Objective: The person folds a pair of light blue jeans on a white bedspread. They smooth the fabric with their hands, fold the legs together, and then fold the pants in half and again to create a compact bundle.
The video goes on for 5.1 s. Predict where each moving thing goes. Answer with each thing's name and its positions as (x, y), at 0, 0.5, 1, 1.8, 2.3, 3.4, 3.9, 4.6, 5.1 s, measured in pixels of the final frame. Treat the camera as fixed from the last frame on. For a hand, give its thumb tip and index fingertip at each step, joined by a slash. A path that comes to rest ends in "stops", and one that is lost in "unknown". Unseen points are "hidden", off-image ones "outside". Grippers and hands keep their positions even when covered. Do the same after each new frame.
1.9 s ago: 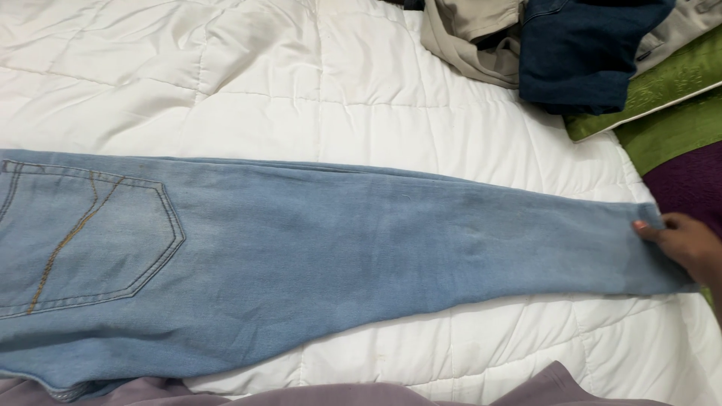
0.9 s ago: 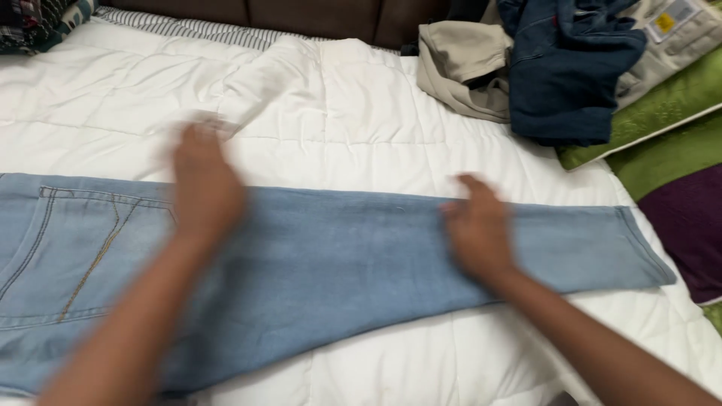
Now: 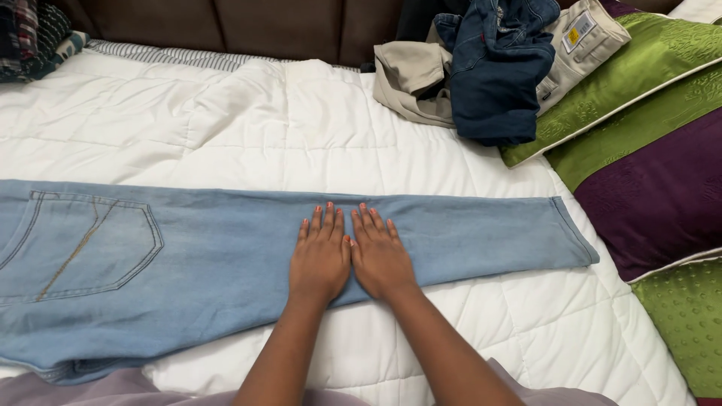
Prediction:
left hand: (346, 239)/(335, 211) (380, 252)/(367, 223) (373, 247)/(355, 218) (383, 246)/(366, 217) (449, 241)/(434, 215) (469, 237)/(449, 208) (431, 240)/(417, 211) (373, 241)/(360, 212) (367, 244)/(357, 214)
right hand: (353, 240)/(358, 210) (399, 254)/(404, 222) (445, 243)/(458, 218) (495, 238)/(511, 220) (508, 231)/(514, 212) (504, 223)/(528, 203) (486, 228)/(501, 209) (395, 242)/(402, 212) (402, 239)/(405, 211)

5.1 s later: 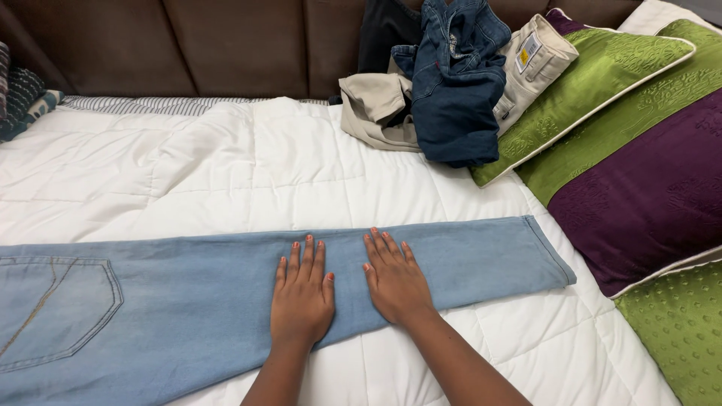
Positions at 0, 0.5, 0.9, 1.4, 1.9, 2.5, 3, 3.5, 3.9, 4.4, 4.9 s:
left hand: (329, 274)/(318, 243) (328, 275)/(317, 243) (327, 275)/(315, 244) (327, 276)/(316, 245) (327, 276)/(316, 245) (327, 274)/(316, 243) (408, 277)/(394, 246) (404, 261)/(382, 231) (450, 269)/(434, 239) (438, 262)/(423, 230) (418, 266)/(405, 237)
right hand: (364, 266)/(369, 236) (391, 254)/(406, 228) (367, 266)/(375, 237) (413, 248)/(425, 222) (351, 280)/(353, 248) (401, 256)/(407, 227) (430, 257)/(437, 231) (490, 235)/(507, 214) (471, 239)/(487, 218) (463, 235)/(481, 212) (479, 240)/(496, 221)

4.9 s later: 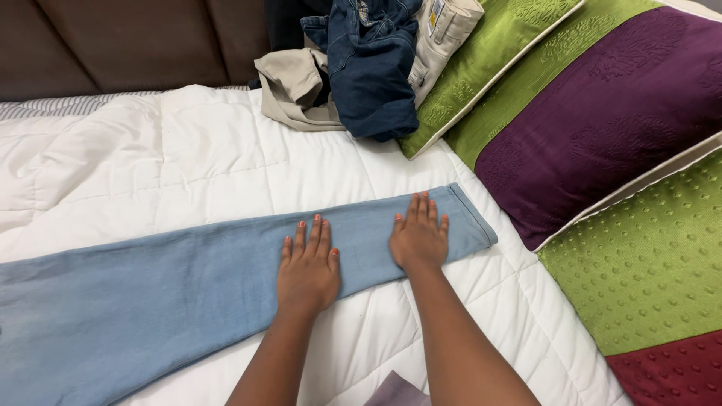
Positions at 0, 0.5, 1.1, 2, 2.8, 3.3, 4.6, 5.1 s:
left hand: (333, 250)/(322, 221) (318, 243)/(308, 213) (265, 252)/(254, 219) (216, 276)/(207, 241) (107, 293)/(99, 254) (55, 313)/(57, 273) outside outside
right hand: (399, 216)/(417, 194) (345, 219)/(361, 191) (314, 224)/(324, 190) (232, 271)/(240, 233) (159, 283)/(171, 241) (135, 295)/(149, 257) outside outside

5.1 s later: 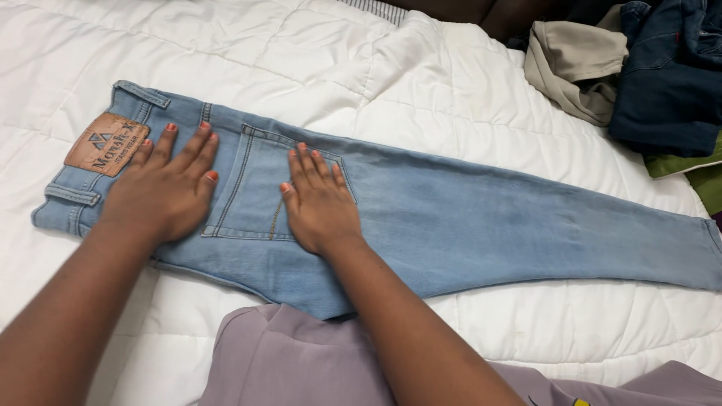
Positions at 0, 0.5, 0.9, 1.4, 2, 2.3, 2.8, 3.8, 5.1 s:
left hand: (212, 172)/(213, 133) (192, 140)/(184, 99) (174, 151)/(163, 109) (259, 192)/(258, 154) (292, 210)/(291, 173) (296, 191)/(289, 155) (351, 198)/(343, 165) (392, 188)/(377, 155) (420, 207)/(413, 175)
right hand: (285, 185)/(294, 151) (253, 168)/(274, 133) (283, 177)/(301, 145) (314, 213)/(325, 179) (325, 217)/(337, 182) (353, 205)/(367, 173) (372, 200)/(380, 170) (427, 193)/(436, 164) (481, 214)/(487, 189)

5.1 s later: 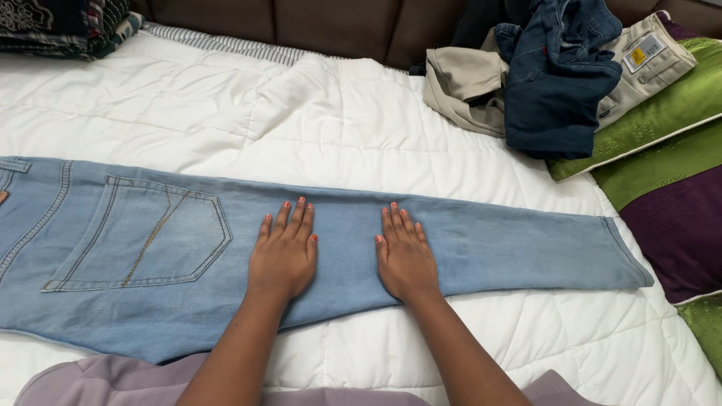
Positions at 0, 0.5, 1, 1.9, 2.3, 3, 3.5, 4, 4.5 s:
left hand: (313, 237)/(308, 206) (357, 249)/(353, 218) (363, 247)/(358, 214) (351, 242)/(345, 211) (347, 241)/(342, 209) (356, 249)/(355, 216) (357, 246)/(354, 215) stops
right hand: (379, 237)/(387, 210) (401, 239)/(408, 213) (405, 242)/(414, 214) (456, 234)/(466, 212) (471, 236)/(482, 215) (486, 241)/(493, 217) (506, 236)/(513, 213) unknown

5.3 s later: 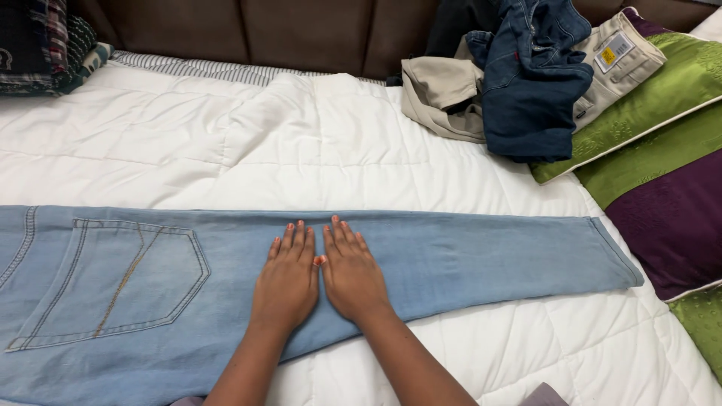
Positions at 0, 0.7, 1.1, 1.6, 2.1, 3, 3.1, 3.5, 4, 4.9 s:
left hand: (317, 256)/(308, 229) (317, 260)/(307, 228) (311, 259)/(302, 228) (325, 257)/(311, 226) (354, 271)/(343, 240) stops
right hand: (324, 254)/(329, 226) (363, 252)/(369, 222) (390, 251)/(395, 223) (417, 248)/(429, 222) (408, 253)/(415, 227) (448, 247)/(455, 222) (453, 247)/(460, 222) (468, 244)/(477, 221) (489, 242)/(496, 219) (542, 240)/(547, 218)

